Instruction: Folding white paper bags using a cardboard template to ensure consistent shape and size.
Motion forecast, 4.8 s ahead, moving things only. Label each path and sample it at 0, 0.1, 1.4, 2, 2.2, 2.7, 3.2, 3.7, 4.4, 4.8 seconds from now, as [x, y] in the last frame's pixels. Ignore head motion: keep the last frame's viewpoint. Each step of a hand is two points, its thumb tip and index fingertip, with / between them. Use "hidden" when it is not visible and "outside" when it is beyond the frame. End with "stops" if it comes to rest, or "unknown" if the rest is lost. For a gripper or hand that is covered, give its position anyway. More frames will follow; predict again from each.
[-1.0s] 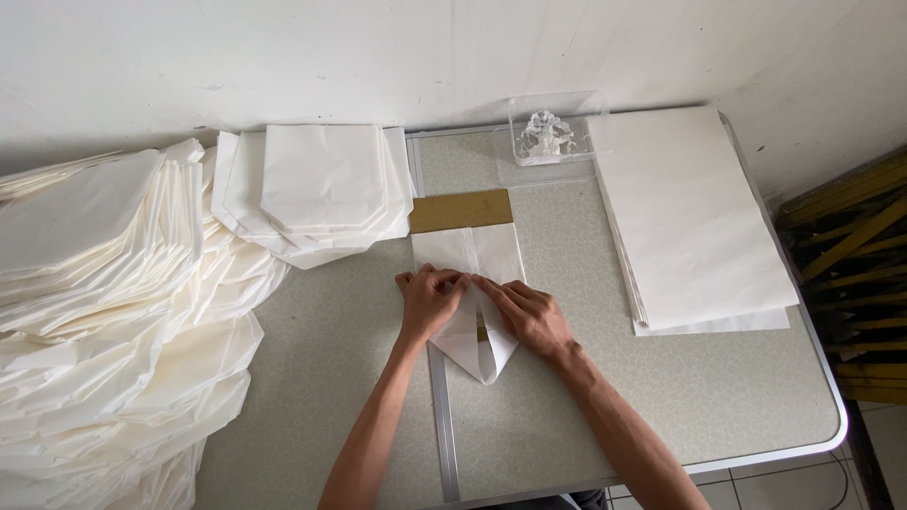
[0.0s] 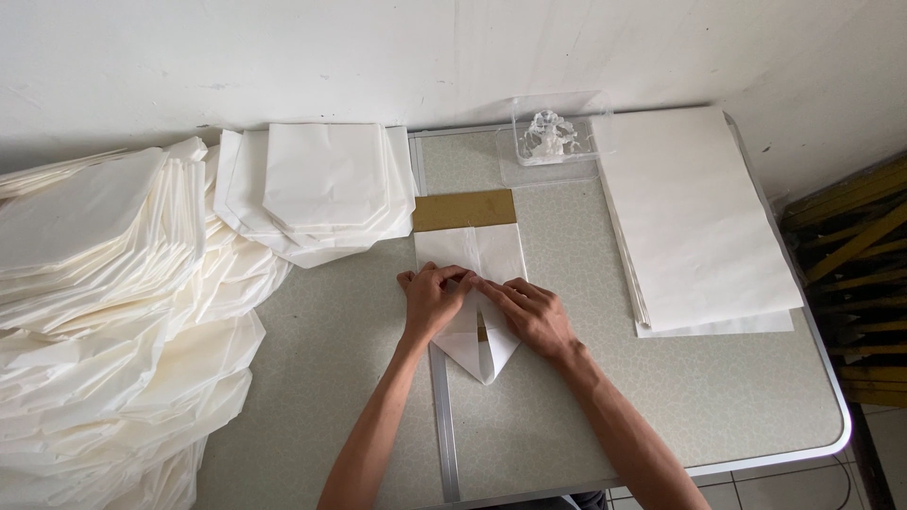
left hand: [476, 274]/[474, 280] [478, 274]/[475, 280] [468, 257]/[468, 276] [475, 297]/[467, 264] [475, 295]/[473, 277] [492, 314]/[473, 287] [492, 316]/[473, 286] stops
right hand: [500, 294]/[476, 280] [500, 294]/[475, 282] [497, 291]/[494, 260] [496, 289]/[493, 264] [497, 288]/[492, 266] [508, 292]/[491, 295] [512, 284]/[490, 293] [517, 263]/[501, 251] [547, 156]/[538, 156] [547, 154]/[541, 149]

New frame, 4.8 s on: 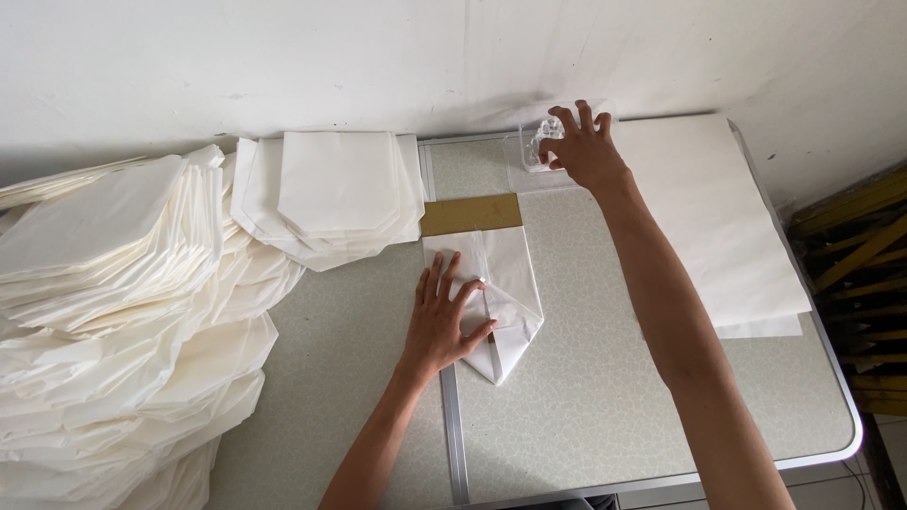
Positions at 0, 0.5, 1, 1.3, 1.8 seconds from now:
right hand: [554, 161]/[548, 157] [551, 160]/[552, 155] [555, 164]/[553, 148] [540, 168]/[542, 155] [499, 299]/[485, 293]

